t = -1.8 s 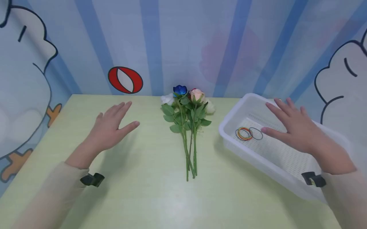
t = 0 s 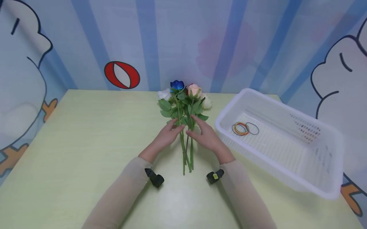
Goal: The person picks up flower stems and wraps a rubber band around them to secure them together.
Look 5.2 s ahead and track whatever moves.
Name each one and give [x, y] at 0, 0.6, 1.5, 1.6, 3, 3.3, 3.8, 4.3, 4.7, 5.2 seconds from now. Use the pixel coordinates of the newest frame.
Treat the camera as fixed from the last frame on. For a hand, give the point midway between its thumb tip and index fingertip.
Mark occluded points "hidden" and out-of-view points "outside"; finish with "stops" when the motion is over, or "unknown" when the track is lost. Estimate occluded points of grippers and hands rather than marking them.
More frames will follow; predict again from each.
bunch of artificial roses: [185, 113] [185, 113] [184, 112] [185, 112] [184, 110] [184, 108] [183, 105] [182, 101] [181, 98] [180, 97]
left hand: [181, 120] [180, 121] [183, 120] [184, 120] [185, 120] [184, 119] [183, 117] [180, 114] [179, 113] [178, 111]

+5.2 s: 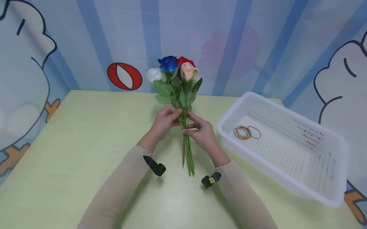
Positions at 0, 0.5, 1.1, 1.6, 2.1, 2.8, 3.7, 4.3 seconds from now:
left hand: [180, 113] [184, 111] [189, 111] [188, 112] [187, 114] [186, 113] [182, 108] [183, 109]
right hand: [184, 120] [185, 121] [185, 120] [185, 120] [184, 121] [185, 121] [225, 110] [264, 96]

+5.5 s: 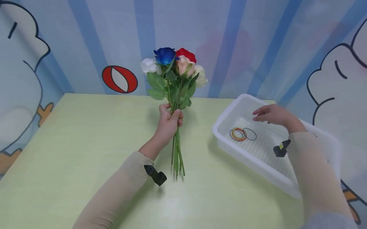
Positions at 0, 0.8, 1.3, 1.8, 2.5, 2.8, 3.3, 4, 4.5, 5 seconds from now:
blue rubber band: [249, 134] [249, 134] [244, 134] [248, 122] [225, 133] [208, 151] [183, 172] [179, 176] [182, 171] [184, 164]
right hand: [247, 116] [236, 136] [236, 136] [247, 118] [228, 120] [212, 133] [190, 152] [185, 157] [188, 152] [190, 143]

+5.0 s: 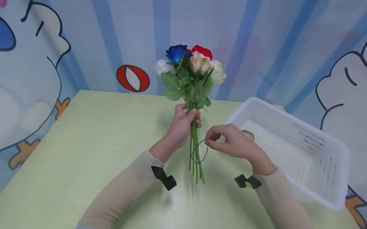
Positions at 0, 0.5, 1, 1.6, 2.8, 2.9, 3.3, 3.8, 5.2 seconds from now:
bunch of artificial roses: [192, 97] [196, 102] [198, 105] [198, 106] [191, 106] [191, 106] [190, 103] [178, 96] [183, 109]
blue rubber band: [200, 151] [201, 143] [204, 132] [210, 121] [210, 125] [209, 126] [198, 131] [195, 123] [194, 136]
left hand: [192, 107] [195, 112] [197, 115] [198, 117] [197, 121] [196, 120] [195, 114] [189, 106] [191, 120]
right hand: [204, 141] [205, 132] [208, 121] [215, 112] [223, 117] [221, 119] [203, 131] [184, 140] [198, 131]

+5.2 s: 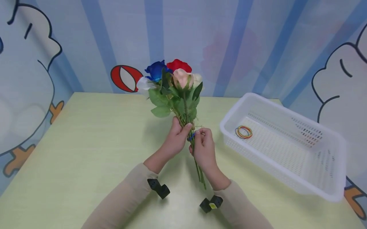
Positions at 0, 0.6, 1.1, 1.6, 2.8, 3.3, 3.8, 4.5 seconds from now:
bunch of artificial roses: [180, 108] [177, 110] [169, 113] [164, 118] [148, 124] [146, 126] [149, 131] [128, 131]
blue rubber band: [192, 135] [196, 137] [195, 141] [192, 144] [188, 143] [179, 146] [186, 151] [179, 135]
left hand: [188, 119] [185, 134] [188, 135] [187, 136] [172, 132] [168, 134] [166, 143] [152, 129]
right hand: [195, 130] [198, 130] [197, 134] [194, 137] [192, 141] [179, 159] [198, 135] [199, 148]

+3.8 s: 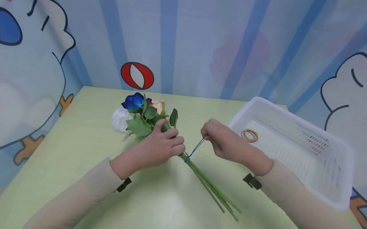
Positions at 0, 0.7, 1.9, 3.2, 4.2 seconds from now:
bunch of artificial roses: [158, 128] [137, 127] [126, 121] [124, 120] [125, 117]
blue rubber band: [194, 150] [188, 134] [186, 134] [183, 133] [176, 139]
left hand: [174, 141] [161, 126] [154, 124] [150, 122] [147, 122]
right hand: [206, 135] [207, 148] [212, 147] [219, 144] [212, 150]

